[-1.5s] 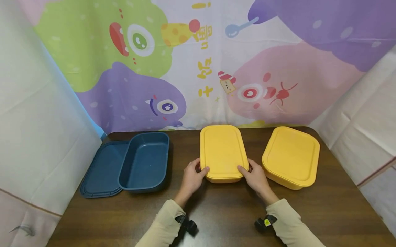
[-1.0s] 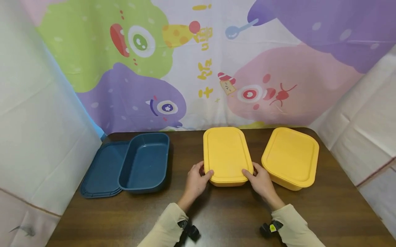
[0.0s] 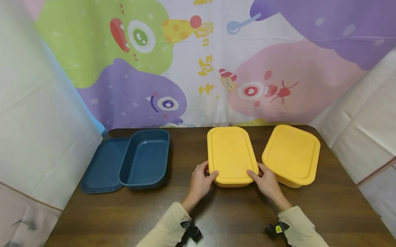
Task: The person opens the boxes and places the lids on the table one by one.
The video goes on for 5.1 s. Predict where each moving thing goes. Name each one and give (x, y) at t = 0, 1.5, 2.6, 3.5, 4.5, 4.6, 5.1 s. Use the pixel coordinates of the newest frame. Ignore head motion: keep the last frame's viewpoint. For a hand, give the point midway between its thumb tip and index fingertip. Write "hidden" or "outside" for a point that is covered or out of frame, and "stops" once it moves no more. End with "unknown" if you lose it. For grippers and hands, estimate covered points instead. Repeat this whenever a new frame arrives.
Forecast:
left hand: (212, 164) (215, 163) (236, 178) (232, 179) (235, 179) stops

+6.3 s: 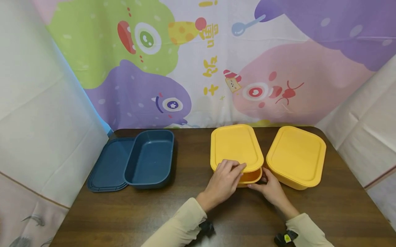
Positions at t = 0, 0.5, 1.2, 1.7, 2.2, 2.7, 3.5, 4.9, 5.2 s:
yellow plastic lid: (236, 148) (234, 144) (231, 140) (227, 136) (221, 133) (211, 133) (205, 139) (201, 146) (199, 148)
left hand: (240, 167) (237, 162) (231, 158) (224, 153) (215, 152) (202, 151) (195, 152) (195, 159) (192, 161)

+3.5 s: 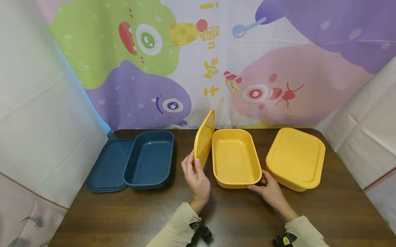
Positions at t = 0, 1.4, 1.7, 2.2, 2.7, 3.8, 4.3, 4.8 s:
yellow plastic lid: (205, 140) (201, 147) (200, 149) (197, 150) (196, 152) stops
left hand: (195, 153) (195, 160) (192, 162) (190, 165) (191, 171) (189, 177) (187, 178) (189, 181)

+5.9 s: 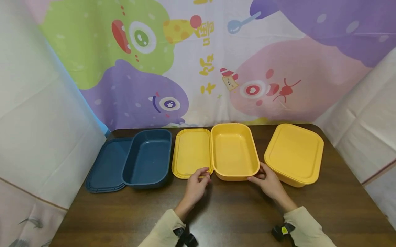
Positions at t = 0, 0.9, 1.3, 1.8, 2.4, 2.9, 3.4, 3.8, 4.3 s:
left hand: (207, 170) (210, 162) (213, 161) (221, 158) (236, 157) (247, 156) (260, 155) (266, 155) (275, 159)
right hand: (246, 166) (252, 172) (251, 169) (257, 165) (265, 162) (272, 160) (282, 161) (291, 162) (301, 165)

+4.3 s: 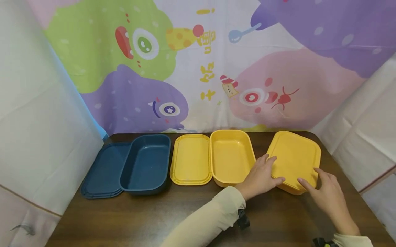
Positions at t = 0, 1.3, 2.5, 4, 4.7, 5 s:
yellow plastic lid: (293, 159) (293, 159) (292, 159) (282, 161) stops
yellow plastic box: (291, 167) (291, 167) (291, 167) (281, 168) stops
left hand: (274, 165) (272, 169) (276, 172) (274, 185) (269, 184) (263, 184)

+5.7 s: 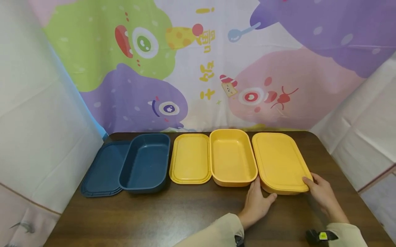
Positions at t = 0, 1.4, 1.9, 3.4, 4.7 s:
right hand: (298, 171) (297, 169) (284, 170) (269, 183) (274, 181)

